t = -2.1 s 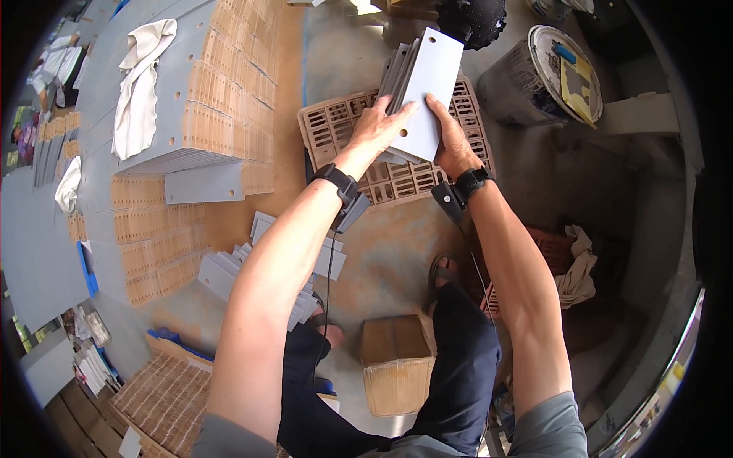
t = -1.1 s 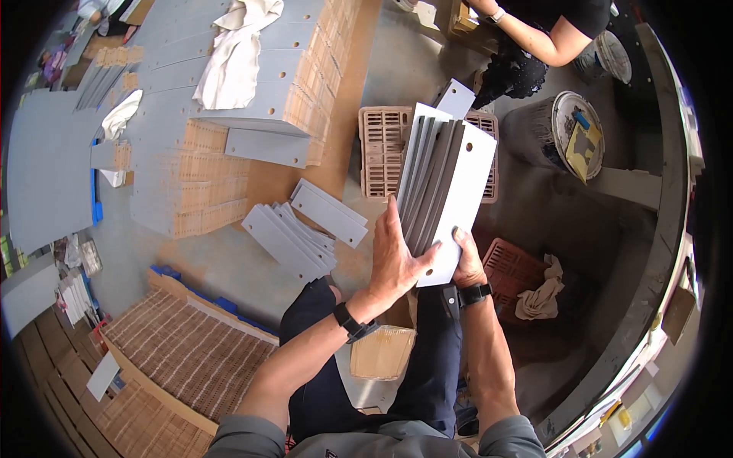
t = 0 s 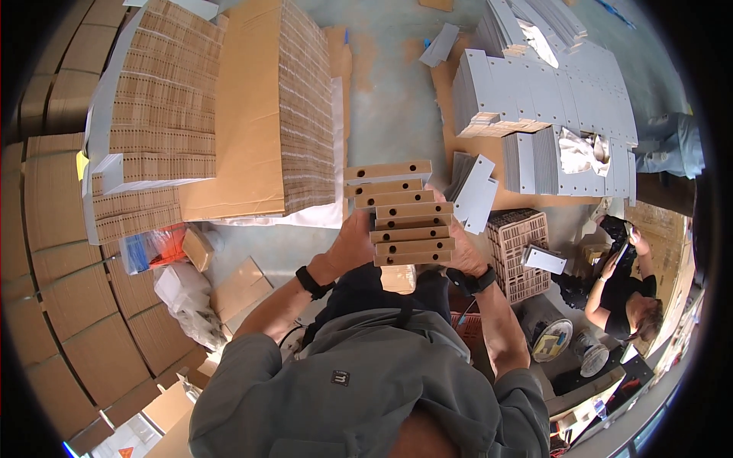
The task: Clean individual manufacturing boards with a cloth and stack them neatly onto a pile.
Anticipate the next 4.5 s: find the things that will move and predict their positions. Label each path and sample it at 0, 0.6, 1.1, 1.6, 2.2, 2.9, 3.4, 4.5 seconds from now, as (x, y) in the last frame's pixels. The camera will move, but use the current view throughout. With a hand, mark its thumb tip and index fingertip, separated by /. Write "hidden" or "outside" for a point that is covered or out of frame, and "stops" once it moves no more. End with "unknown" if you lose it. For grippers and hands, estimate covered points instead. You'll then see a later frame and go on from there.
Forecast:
thick stack of grey boards: (403, 218) (311, 175) (274, 168) (257, 172) (265, 165) (244, 162) (260, 158) (248, 169)
left hand: (387, 247)/(376, 218) (311, 214)/(287, 177) (282, 201)/(254, 175) (265, 204)/(242, 182) (284, 191)/(237, 174) (271, 177)/(272, 162) (300, 193)/(296, 191) (265, 186)/(216, 175)
right hand: (412, 263)/(419, 192) (310, 204)/(308, 142) (285, 186)/(251, 151) (269, 189)/(236, 153) (288, 179)/(253, 160) (263, 179)/(252, 141) (280, 165)/(250, 135) (275, 169)/(240, 149)

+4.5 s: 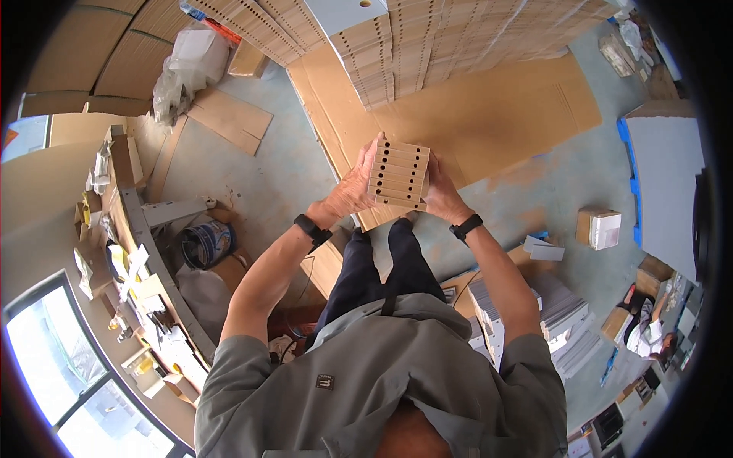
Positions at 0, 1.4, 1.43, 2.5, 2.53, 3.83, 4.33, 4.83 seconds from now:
thick stack of grey boards: (400, 174) (334, 180) (327, 179) (319, 78) (319, 80) (333, 96) (332, 71) (325, 74)
left hand: (388, 206)/(380, 137) (364, 218)/(356, 161) (357, 220)/(347, 164) (324, 90)/(335, 96) (323, 90)/(335, 97) (310, 73)/(330, 76) (316, 73)/(334, 79) (329, 74)/(329, 85)
right hand: (406, 199)/(419, 150) (374, 209)/(358, 163) (367, 209)/(351, 162) (400, 177)/(403, 174) (400, 178)/(402, 175) (342, 117)/(351, 110) (347, 121)/(348, 112) (374, 133)/(372, 120)

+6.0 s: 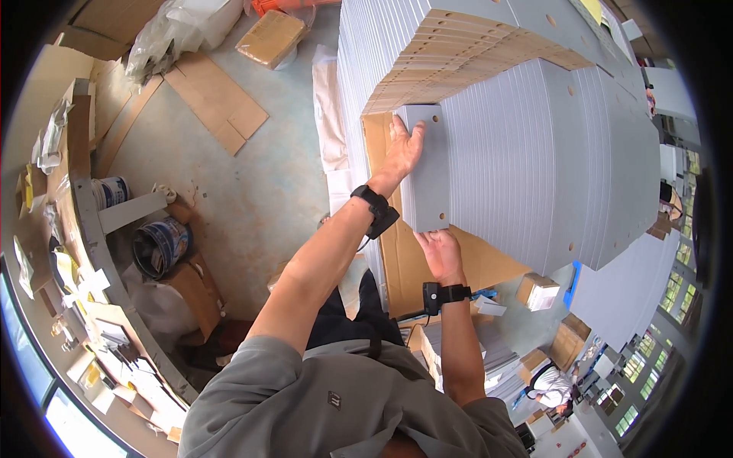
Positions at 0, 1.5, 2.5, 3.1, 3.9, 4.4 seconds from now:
thick stack of grey boards: (425, 167) (432, 170) (453, 241) stops
small stack of grey boards: hidden hidden (407, 377) (394, 353) (406, 376) (444, 398)
left hand: (421, 123)/(393, 119) (402, 178)/(411, 180) (386, 334)/(380, 326) (374, 344)/(377, 334) (386, 364)/(390, 353) (412, 374)/(430, 368)
right hand: (434, 232)/(428, 218) (413, 224)/(409, 211) (402, 356)/(400, 347) (375, 347)/(370, 344) (387, 369)/(386, 360) (417, 382)/(428, 362)

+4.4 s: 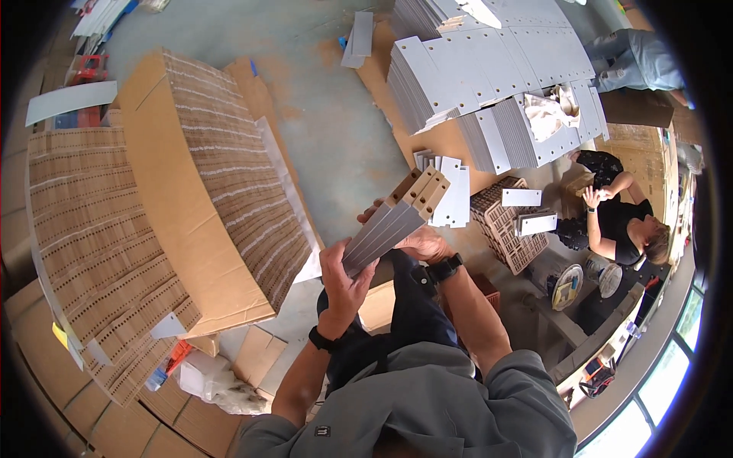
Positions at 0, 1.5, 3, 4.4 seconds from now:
small stack of grey boards: (395, 220) (114, 398) (86, 379) (94, 359)
left hand: (375, 260)/(349, 241) (122, 385)/(124, 362) (97, 366)/(99, 347) (108, 360)/(108, 339)
right hand: (399, 242)/(379, 206) (135, 373)/(124, 350) (132, 368)/(105, 343) (152, 350)/(127, 334)

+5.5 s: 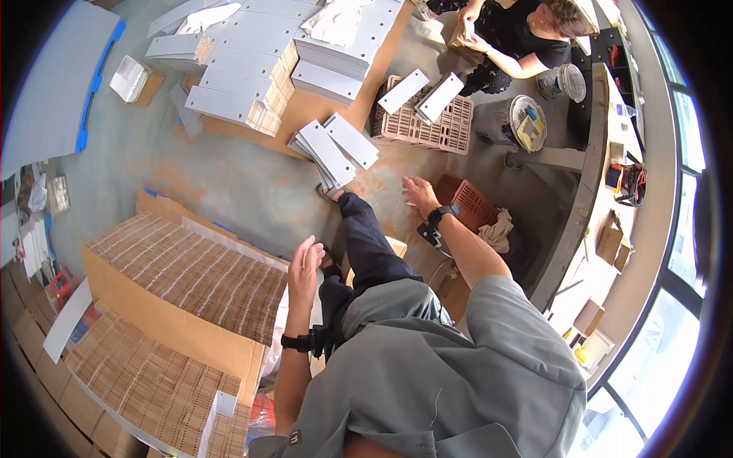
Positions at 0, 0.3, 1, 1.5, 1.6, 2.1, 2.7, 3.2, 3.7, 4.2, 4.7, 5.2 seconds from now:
small stack of grey boards: (440, 97) (440, 97) (440, 97) (440, 97) (440, 97) (442, 98) (440, 131) (333, 233) (337, 272) (322, 262) (213, 387) (211, 380)
left hand: (309, 249)/(313, 239) (309, 246)/(312, 234) (376, 142)/(370, 140) (417, 117)/(401, 109) (421, 113)/(406, 103) (433, 117)/(415, 107) (427, 175)/(405, 159) (337, 246)/(306, 230) (323, 279)/(313, 268) (332, 261)/(310, 256) (236, 369)/(207, 376) (227, 367)/(210, 366)
right hand: (403, 182)/(400, 183) (426, 197)/(423, 197) (449, 148)/(443, 152) (448, 124)/(441, 131) (445, 117)/(439, 125) (437, 109)/(431, 120) (434, 148)/(420, 147) (341, 251)/(327, 219) (377, 137)/(396, 123) (346, 247)/(314, 225) (233, 362)/(206, 362) (226, 356)/(201, 353)

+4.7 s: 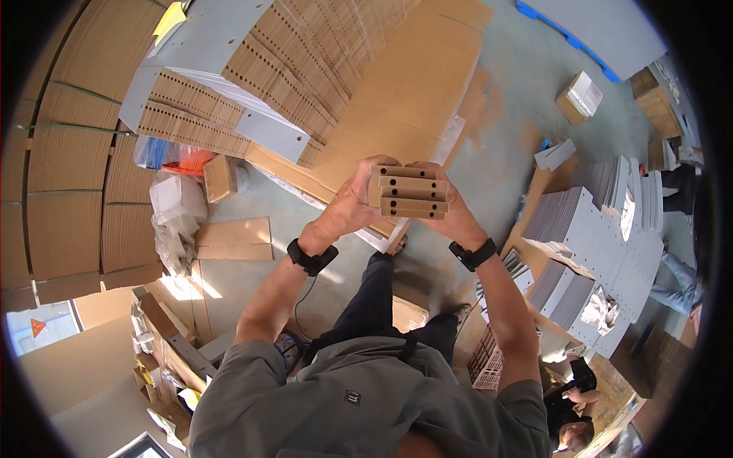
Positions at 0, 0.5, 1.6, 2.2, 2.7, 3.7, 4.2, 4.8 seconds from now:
small stack of grey boards: (409, 191) (369, 155) (374, 173) (363, 192) (316, 186) (274, 138) (269, 131) (263, 130)
left hand: (398, 214)/(392, 162) (376, 183)/(363, 145) (385, 194)/(365, 162) (361, 191)/(344, 168) (313, 216)/(311, 201) (264, 130)/(267, 146) (250, 124)/(260, 131) (245, 121)/(261, 121)
right hand: (406, 210)/(414, 170) (385, 181)/(394, 144) (386, 186)/(380, 157) (371, 211)/(369, 180) (331, 179)/(323, 180) (316, 164)/(323, 172) (295, 165)/(308, 158) (297, 169)/(318, 152)

